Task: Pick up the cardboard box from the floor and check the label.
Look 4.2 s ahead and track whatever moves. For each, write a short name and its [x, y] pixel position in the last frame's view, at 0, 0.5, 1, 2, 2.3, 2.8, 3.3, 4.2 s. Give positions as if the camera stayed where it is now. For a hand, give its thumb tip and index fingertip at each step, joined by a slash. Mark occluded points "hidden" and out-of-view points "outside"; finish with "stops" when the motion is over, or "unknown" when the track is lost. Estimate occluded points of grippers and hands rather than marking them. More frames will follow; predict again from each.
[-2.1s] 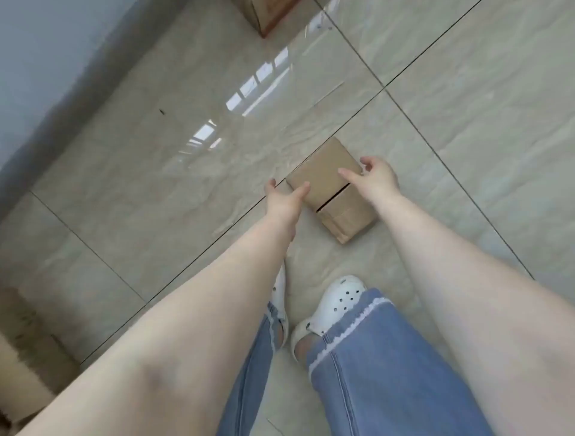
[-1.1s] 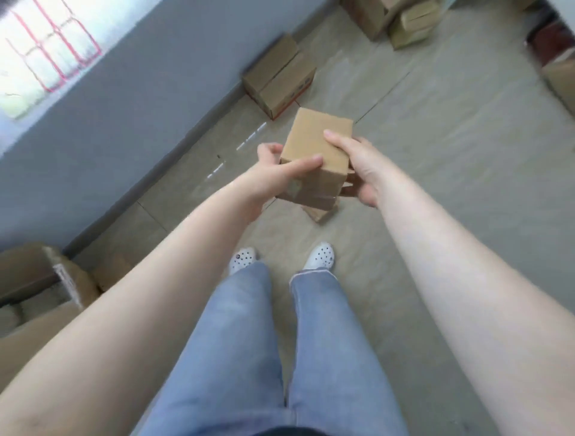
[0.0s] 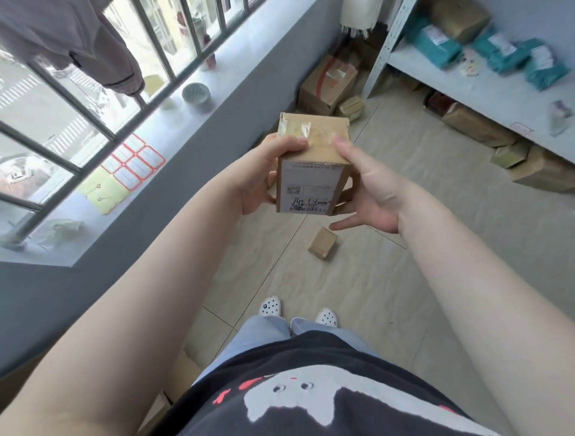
small cardboard box with white shipping label: [312, 165] [307, 168] [301, 180] [330, 182] [330, 158] [329, 156] [363, 192] [533, 291]
left hand: [309, 145]/[309, 152] [289, 118]/[308, 150] [302, 167]/[309, 145] [341, 178]/[299, 150] [348, 167]/[273, 114] [332, 173]/[312, 155] [360, 206]/[339, 172] [535, 307]/[495, 272]
right hand: [329, 140]/[312, 164] [302, 157]/[318, 127] [305, 167]/[342, 126] [340, 180]/[370, 158] [346, 176]/[354, 165] [345, 189]/[345, 176] [371, 215]/[366, 204] [544, 314]/[533, 295]

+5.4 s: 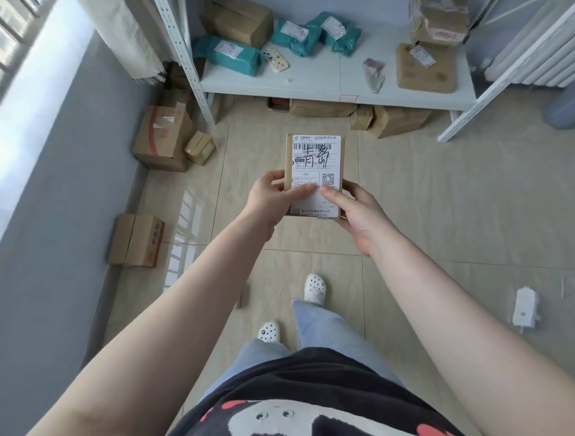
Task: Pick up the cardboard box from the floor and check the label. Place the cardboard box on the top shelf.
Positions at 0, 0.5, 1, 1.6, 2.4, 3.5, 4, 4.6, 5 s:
small cardboard box with white shipping label: [314, 175] [310, 103] [296, 28] outside outside outside outside outside outside
left hand: [314, 185]/[292, 176] [314, 105]/[290, 109] [296, 27]/[277, 34] outside outside outside outside outside outside
right hand: [319, 188]/[325, 180] [319, 107]/[321, 107] [301, 29]/[305, 35] outside outside outside outside outside outside

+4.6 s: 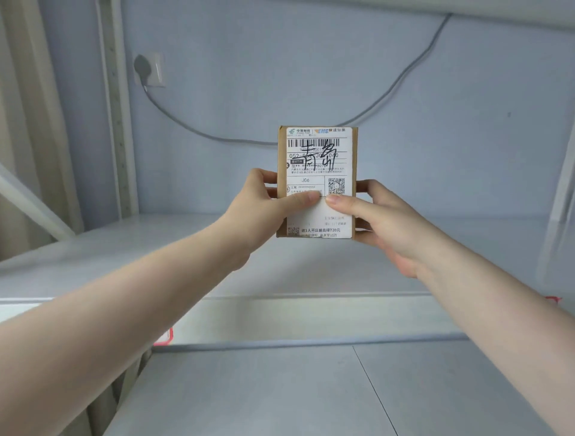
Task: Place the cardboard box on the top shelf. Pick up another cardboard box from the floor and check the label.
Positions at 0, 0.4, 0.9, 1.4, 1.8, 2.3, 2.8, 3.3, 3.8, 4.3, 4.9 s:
small cardboard box with white shipping label: [316, 182] [293, 179] [295, 204] [293, 217] [293, 216] [291, 216] [291, 216] [291, 216] [289, 219] [289, 219] hidden
left hand: [316, 195]/[290, 184] [294, 180]/[278, 184] [295, 195]/[273, 201] [296, 213]/[285, 219] [294, 215]/[272, 213] [290, 215]/[268, 212] [289, 213]/[268, 211] [289, 213]/[266, 210] [269, 203]/[257, 207] [152, 402]/[152, 393] unknown
right hand: [325, 201]/[335, 190] [297, 185]/[299, 190] [298, 197]/[299, 207] [295, 207]/[296, 215] [294, 219]/[300, 216] [292, 217]/[298, 212] [293, 216]/[299, 212] [288, 215]/[307, 208] [309, 212]/[313, 213] [228, 381]/[224, 386] unknown

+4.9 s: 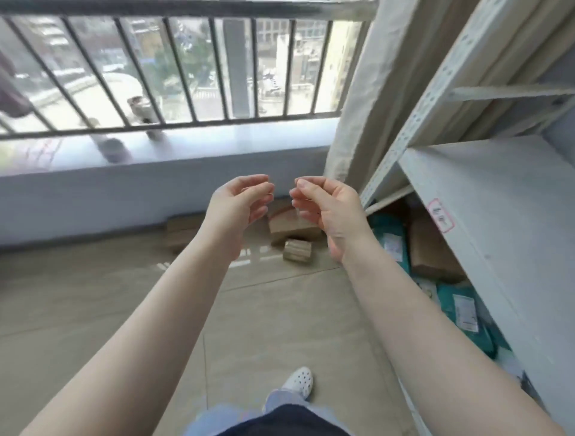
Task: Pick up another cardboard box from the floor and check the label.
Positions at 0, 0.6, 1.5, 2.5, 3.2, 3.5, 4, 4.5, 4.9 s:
small cardboard box with scribbled, numbered label: hidden [152, 338] [152, 338] [152, 338] [152, 338] [152, 338] [149, 337] [108, 304] [7, 286]
left hand: [270, 186]/[271, 179] outside outside outside [63, 301]/[76, 295] [116, 320]/[124, 311] [134, 329]/[137, 324] [86, 294]/[91, 285] outside/[10, 238]
right hand: [298, 182]/[296, 181] outside outside outside [58, 343]/[63, 355] [117, 340]/[115, 354] [140, 334]/[139, 341] [79, 301]/[98, 315] outside

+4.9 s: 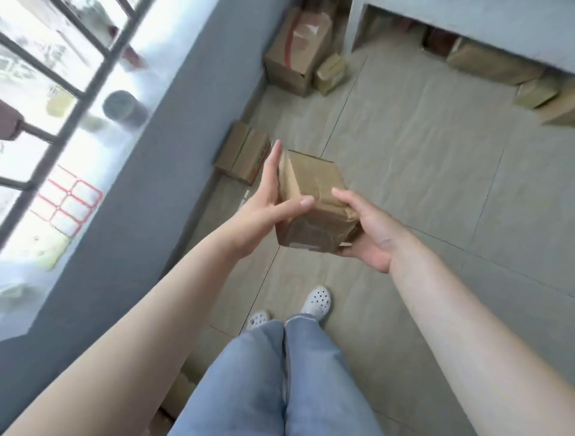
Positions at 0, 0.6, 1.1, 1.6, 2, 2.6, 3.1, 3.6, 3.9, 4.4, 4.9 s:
small cardboard box with scribbled, numbered label: [314, 201] [239, 290] [182, 342] [188, 360] [165, 370] [176, 346] [192, 403] [218, 390] [270, 372] [438, 299] [510, 162]
left hand: [323, 205]/[283, 146] [197, 296]/[237, 260] [128, 370]/[162, 279] [126, 422]/[153, 319] outside outside/[89, 267] outside/[130, 341] outside/[168, 350] outside/[224, 346] [423, 364]/[419, 284] [512, 200]/[495, 145]
right hand: [329, 190]/[315, 196] [217, 320]/[237, 269] [134, 355]/[164, 327] outside/[226, 309] outside/[188, 352] outside/[243, 337] outside/[252, 396] outside/[271, 400] outside/[314, 392] [439, 375]/[475, 307] [533, 203]/[546, 168]

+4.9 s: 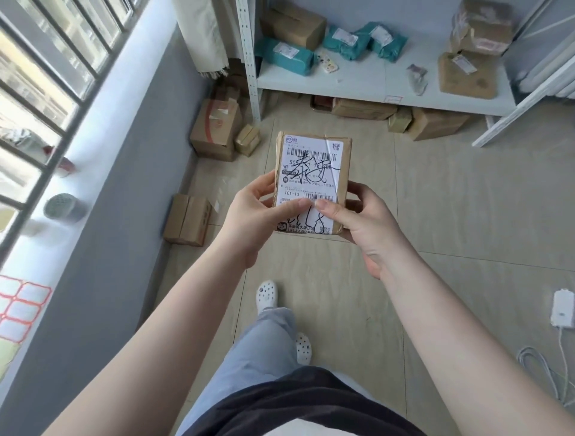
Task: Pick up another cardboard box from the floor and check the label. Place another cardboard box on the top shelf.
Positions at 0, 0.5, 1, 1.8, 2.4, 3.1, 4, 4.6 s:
small cardboard box with scribbled, numbered label: [312, 183] [307, 67] outside outside outside outside outside outside
left hand: [307, 203]/[298, 177] [302, 81]/[296, 69] [336, 5]/[320, 6] outside outside outside outside outside
right hand: [314, 202]/[330, 182] [307, 76]/[323, 73] outside/[346, 3] outside outside outside outside outside

